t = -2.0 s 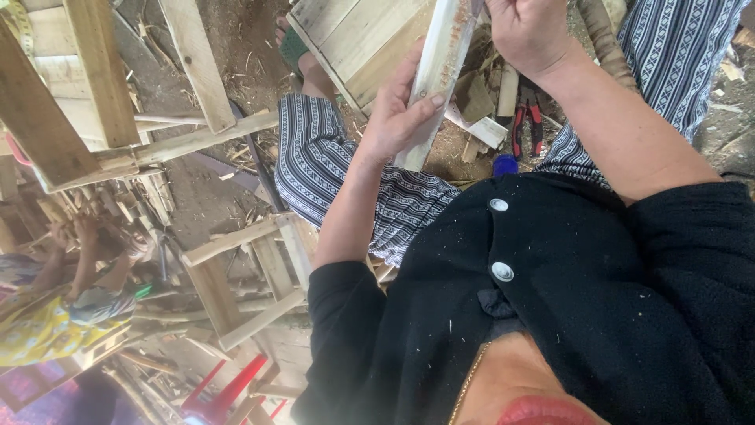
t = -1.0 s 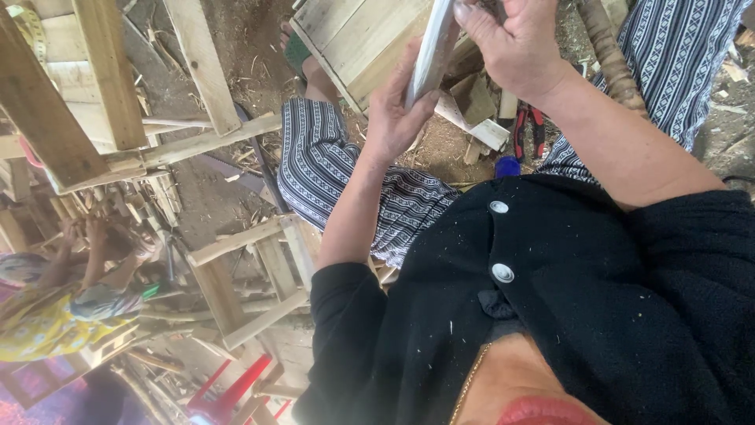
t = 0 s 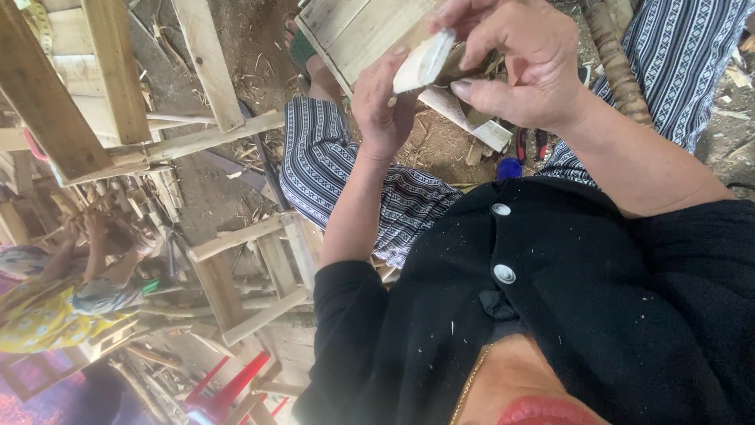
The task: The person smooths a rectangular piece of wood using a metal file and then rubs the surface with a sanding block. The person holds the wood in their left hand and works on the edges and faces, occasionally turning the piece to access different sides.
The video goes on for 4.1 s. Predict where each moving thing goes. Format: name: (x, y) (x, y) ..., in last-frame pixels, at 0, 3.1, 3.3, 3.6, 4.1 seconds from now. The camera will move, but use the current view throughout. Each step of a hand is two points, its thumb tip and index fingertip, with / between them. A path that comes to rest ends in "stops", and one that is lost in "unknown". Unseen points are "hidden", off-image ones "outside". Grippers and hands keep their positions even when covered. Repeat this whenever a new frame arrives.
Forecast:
short pale wooden slat: (422, 64) outside outside outside outside
metal blade tool with long ridged wooden handle: (617, 64) hidden hidden hidden (503, 9)
left hand: (416, 77)/(398, 55) outside outside outside outside
right hand: (451, 80)/(466, 64) (547, 17)/outside (563, 31)/(575, 16) (565, 16)/(589, 14) (486, 23)/(488, 24)

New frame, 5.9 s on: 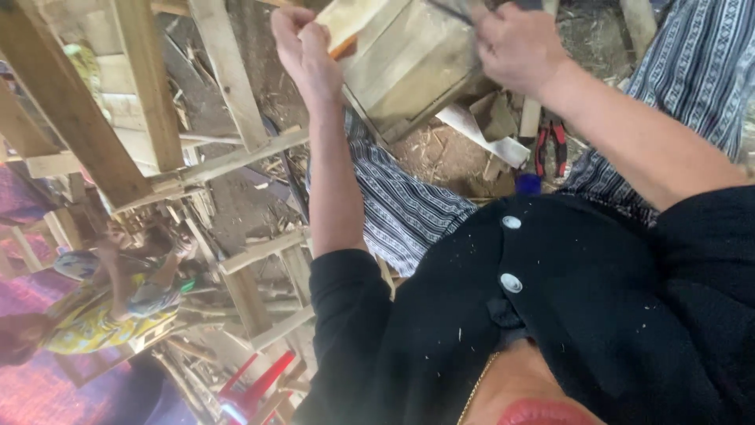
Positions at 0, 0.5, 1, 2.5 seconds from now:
short pale wooden slat: (352, 17) (352, 17) (351, 17) (345, 30)
metal blade tool with long ridged wooden handle: (462, 17) (461, 9) (456, 19) (448, 33)
left hand: (307, 28)/(308, 27) (312, 29)/(311, 30) (314, 33)/(310, 34) (315, 45)/(309, 42)
right hand: (475, 31)/outside (473, 14)/(456, 7) (470, 27)/(455, 10) (461, 41)/(452, 30)

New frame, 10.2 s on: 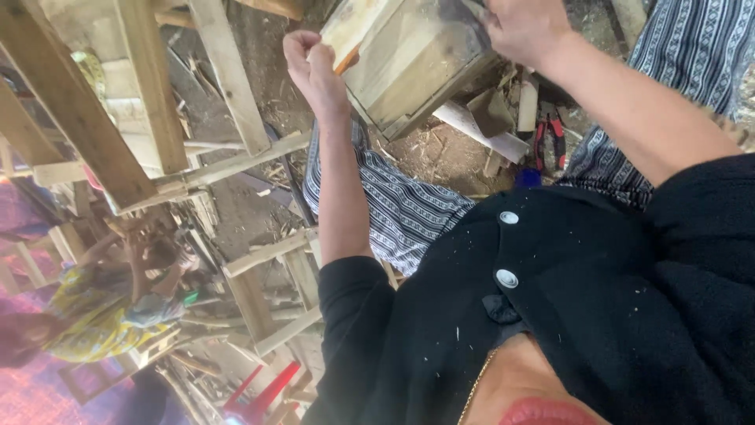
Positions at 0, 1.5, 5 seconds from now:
short pale wooden slat: (357, 24) (362, 25) (440, 53)
left hand: (321, 50)/(320, 49) (329, 53)/(324, 49) (400, 92)/(396, 78)
right hand: (488, 11)/(488, 24) (480, 14)/(460, 0) unknown

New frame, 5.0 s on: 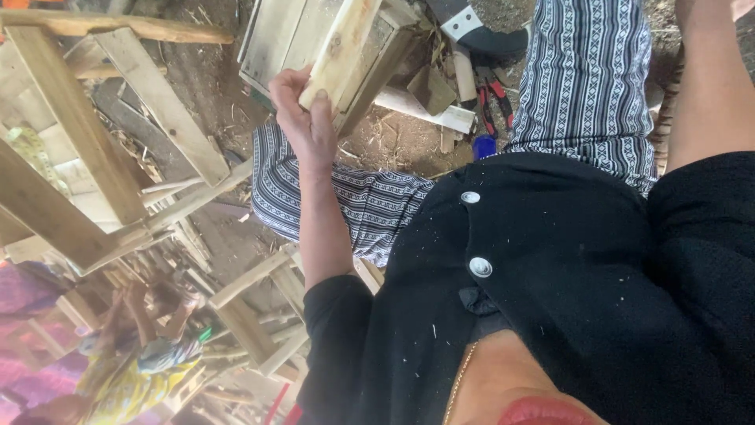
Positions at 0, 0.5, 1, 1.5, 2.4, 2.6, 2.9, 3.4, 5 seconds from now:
short pale wooden slat: (344, 45) (335, 62) (359, 57) (369, 72) (372, 96) (370, 104) (343, 108) (347, 108) (309, 72)
left hand: (317, 92)/(308, 79) (297, 100)/(281, 79) (317, 106)/(296, 75) (269, 109)/(279, 73) (340, 87)/(337, 56) (340, 80)/(347, 63) (330, 79)/(355, 75) (332, 80)/(362, 86) (284, 101)/(270, 73)

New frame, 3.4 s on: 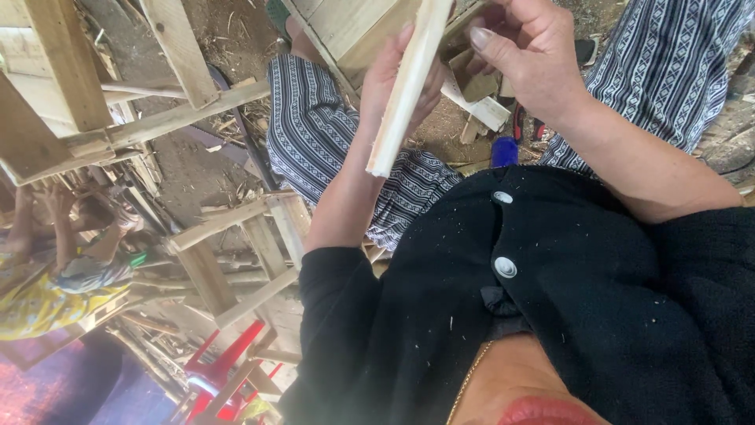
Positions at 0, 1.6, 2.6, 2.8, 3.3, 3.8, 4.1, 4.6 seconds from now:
short pale wooden slat: (415, 71) (382, 10) (389, 18) (388, 19) (387, 18) (400, 13) (400, 18) (381, 47)
left hand: (410, 31)/(441, 50) (365, 42)/outside (399, 39)/(367, 2) (381, 40)/(352, 4) (345, 31)/(342, 10) (323, 13)/(343, 26) (321, 17)/(333, 31) (382, 44)/(377, 14)
right hand: (470, 34)/(465, 9) outside (466, 12)/outside (486, 4)/(471, 1) (482, 5)/outside (478, 26)/outside outside/(493, 10) (490, 5)/outside

